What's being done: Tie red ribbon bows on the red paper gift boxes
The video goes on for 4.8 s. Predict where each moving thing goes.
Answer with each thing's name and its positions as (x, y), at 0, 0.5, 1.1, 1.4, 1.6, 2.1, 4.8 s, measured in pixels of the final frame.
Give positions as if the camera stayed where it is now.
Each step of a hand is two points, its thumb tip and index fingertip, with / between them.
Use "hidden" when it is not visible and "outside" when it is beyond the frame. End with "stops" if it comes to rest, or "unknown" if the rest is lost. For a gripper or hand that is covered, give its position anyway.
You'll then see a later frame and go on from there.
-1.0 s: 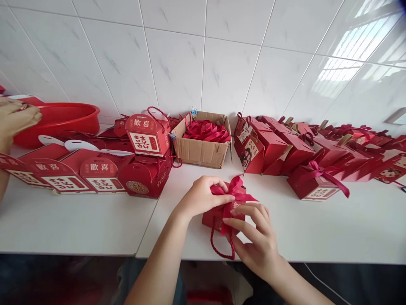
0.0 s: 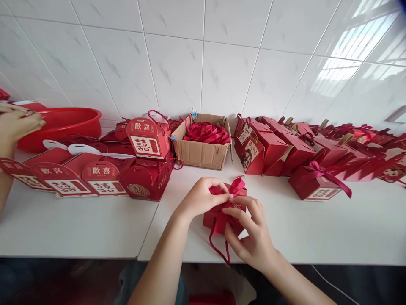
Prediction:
red gift box with tied bow: (225, 213) (223, 215) (225, 213) (223, 211) (223, 212) (223, 213) (323, 195)
left hand: (233, 196)/(230, 199) (234, 195)/(231, 199) (233, 193)/(231, 197) (234, 191)/(231, 196) (234, 191)/(231, 195) (235, 193)/(230, 198) (196, 180)/(194, 182)
right hand: (232, 223)/(224, 213) (237, 220)/(227, 219) (237, 218)/(227, 220) (237, 216)/(229, 218) (239, 221)/(231, 220) (241, 184)/(239, 188) (142, 150)/(165, 114)

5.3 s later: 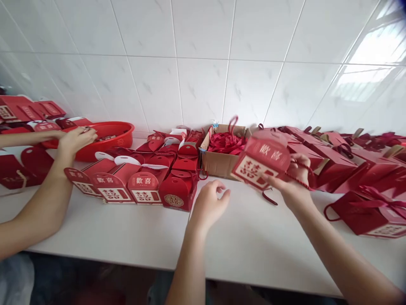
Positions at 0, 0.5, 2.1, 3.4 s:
red gift box with cord handles: (263, 161) (255, 195) (256, 191) (255, 198)
long red satin ribbon: hidden hidden (361, 148) (282, 217)
left hand: (227, 191)/(226, 191) (246, 184)/(239, 176) (250, 189)/(250, 186) (234, 187)/(238, 190)
right hand: (265, 175)/(289, 157) (305, 183)/(286, 176) outside/(364, 122) (263, 184)/(265, 184)

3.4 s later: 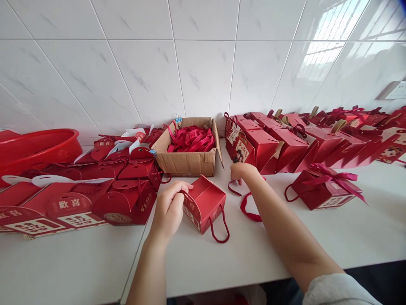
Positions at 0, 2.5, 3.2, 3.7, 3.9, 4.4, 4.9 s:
red gift box with cord handles: (204, 204) (202, 216) (209, 207) (213, 211) (216, 217) stops
long red satin ribbon: (247, 210) (260, 207) (255, 227) (256, 228) (256, 232) stops
left hand: (181, 195)/(185, 199) outside (203, 199)/(203, 191) (212, 203)/(211, 184) (213, 209)/(215, 189) (215, 201)/(220, 192) (214, 195)/(219, 197)
right hand: (228, 179)/(231, 179) (380, 83)/(330, 106) (219, 169)/(223, 166) (221, 186)/(225, 181) (224, 195)/(229, 184) (226, 196)/(233, 184) (221, 193)/(225, 186)

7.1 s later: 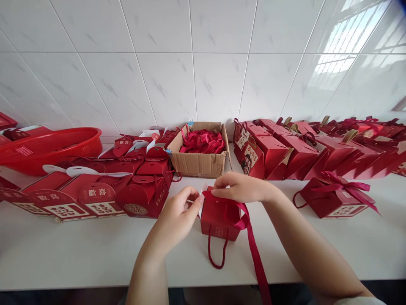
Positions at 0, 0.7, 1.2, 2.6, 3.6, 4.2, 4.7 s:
red gift box with cord handles: (220, 216) (220, 217) (221, 217) (218, 226) stops
long red satin ribbon: (249, 229) (249, 229) (249, 229) (242, 220) (234, 241) (240, 239) (239, 243)
left hand: (205, 196)/(202, 206) (206, 197)/(202, 207) (204, 187)/(205, 198) (170, 187)/(177, 190) (204, 213)/(206, 218) (205, 205)/(206, 212) (195, 201)/(196, 215)
right hand: (212, 194)/(228, 198) (209, 192)/(223, 195) (211, 194)/(224, 197) (248, 157)/(243, 161) (200, 206)/(204, 212) (209, 202)/(206, 208) (203, 202)/(195, 210)

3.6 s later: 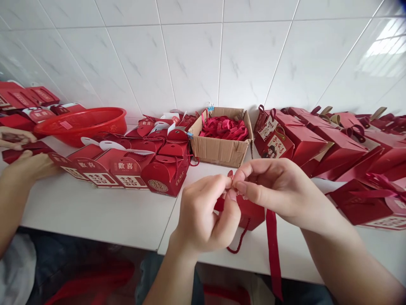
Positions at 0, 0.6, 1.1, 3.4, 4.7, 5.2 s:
long red satin ribbon: (271, 229) (272, 228) (272, 233) (278, 215) (278, 227) (275, 213)
left hand: (233, 195)/(235, 201) (231, 188)/(231, 195) (220, 183)/(220, 197) (209, 160)/(224, 188) (224, 187)/(224, 204) (207, 182)/(212, 200)
right hand: (234, 187)/(235, 194) (238, 185)/(234, 191) (231, 184)/(222, 191) (262, 168)/(271, 156) (233, 191)/(253, 179) (253, 157)/(264, 152)

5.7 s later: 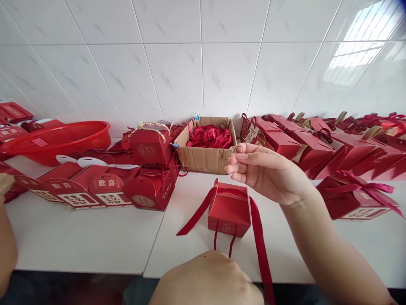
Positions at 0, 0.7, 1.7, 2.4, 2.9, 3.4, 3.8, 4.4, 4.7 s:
left hand: (228, 260)/(232, 271) (232, 258)/(242, 280) (173, 176)/(187, 193) (211, 187)/(206, 168) (217, 190)/(206, 171) (219, 191)/(194, 179) (221, 193)/(191, 180) (222, 194)/(197, 180) (220, 196)/(199, 180)
right hand: (238, 159)/(242, 152) (245, 156)/(249, 152) (258, 137)/(279, 163) (226, 183)/(217, 187) (233, 193)/(219, 185) (230, 193)/(223, 193) (234, 197)/(232, 202) (235, 200)/(242, 205) (236, 200)/(245, 206)

